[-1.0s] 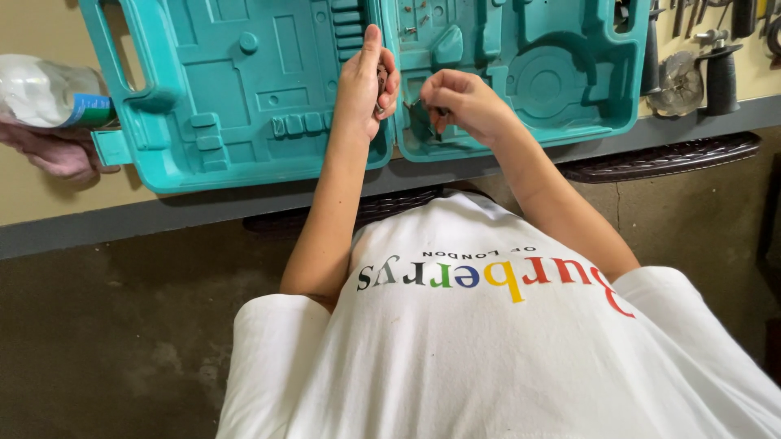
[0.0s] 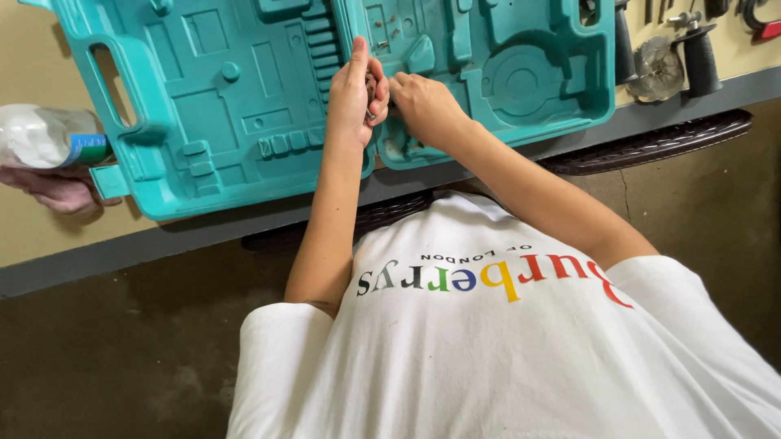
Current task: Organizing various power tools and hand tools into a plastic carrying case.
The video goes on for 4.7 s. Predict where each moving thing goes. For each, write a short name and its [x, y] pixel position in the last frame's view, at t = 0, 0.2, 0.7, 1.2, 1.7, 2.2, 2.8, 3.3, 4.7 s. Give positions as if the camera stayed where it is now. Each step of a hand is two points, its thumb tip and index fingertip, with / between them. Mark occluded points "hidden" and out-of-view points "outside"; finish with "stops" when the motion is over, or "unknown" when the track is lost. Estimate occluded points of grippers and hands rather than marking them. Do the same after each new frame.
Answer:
handful of small metal sockets and screws: [371, 93] [383, 92] [458, 114] [531, 134] [535, 127] [610, 79] [683, 71] hidden outside
bunch of dark metal bits and nails: hidden hidden [556, 117] [603, 131] [593, 133] [664, 93] [693, 66] [743, 23] outside
left hand: [356, 39]/[376, 77] [368, 41]/[388, 75] [442, 61]/[461, 92] [520, 87]/[532, 119] [523, 78]/[537, 110] [591, 36]/[592, 82] [660, 28]/[658, 76] outside/[694, 32] outside
right hand: [399, 109]/[398, 94] [401, 120]/[401, 106] [552, 87]/[547, 105] [611, 101]/[602, 120] [600, 102]/[590, 118] [670, 51]/[651, 75] [701, 25]/[686, 47] outside/[729, 6] outside

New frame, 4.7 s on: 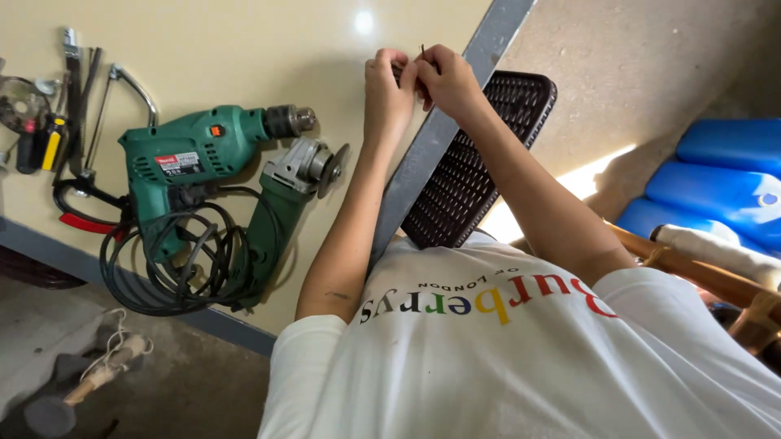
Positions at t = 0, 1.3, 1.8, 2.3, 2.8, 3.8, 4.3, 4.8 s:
handful of small metal sockets and screws: [400, 73] [404, 61] [404, 61] [404, 61] [403, 61] [519, 52] stops
bunch of dark metal bits and nails: [422, 67] [414, 84] hidden hidden hidden hidden hidden hidden
left hand: [410, 59]/[400, 55] [373, 115]/[370, 84] [356, 93]/[351, 91] [374, 89]/[367, 89] [388, 76]/[379, 63] [363, 116]/[358, 113] [332, 109]/[325, 106] [167, 150]/[163, 146]
right hand: [418, 59]/[415, 67] [425, 88]/[422, 78] [362, 149]/[367, 133] [404, 105]/[403, 103] [424, 80]/[421, 67] [433, 91]/[423, 98] [395, 82]/[383, 85] [236, 94]/[230, 97]

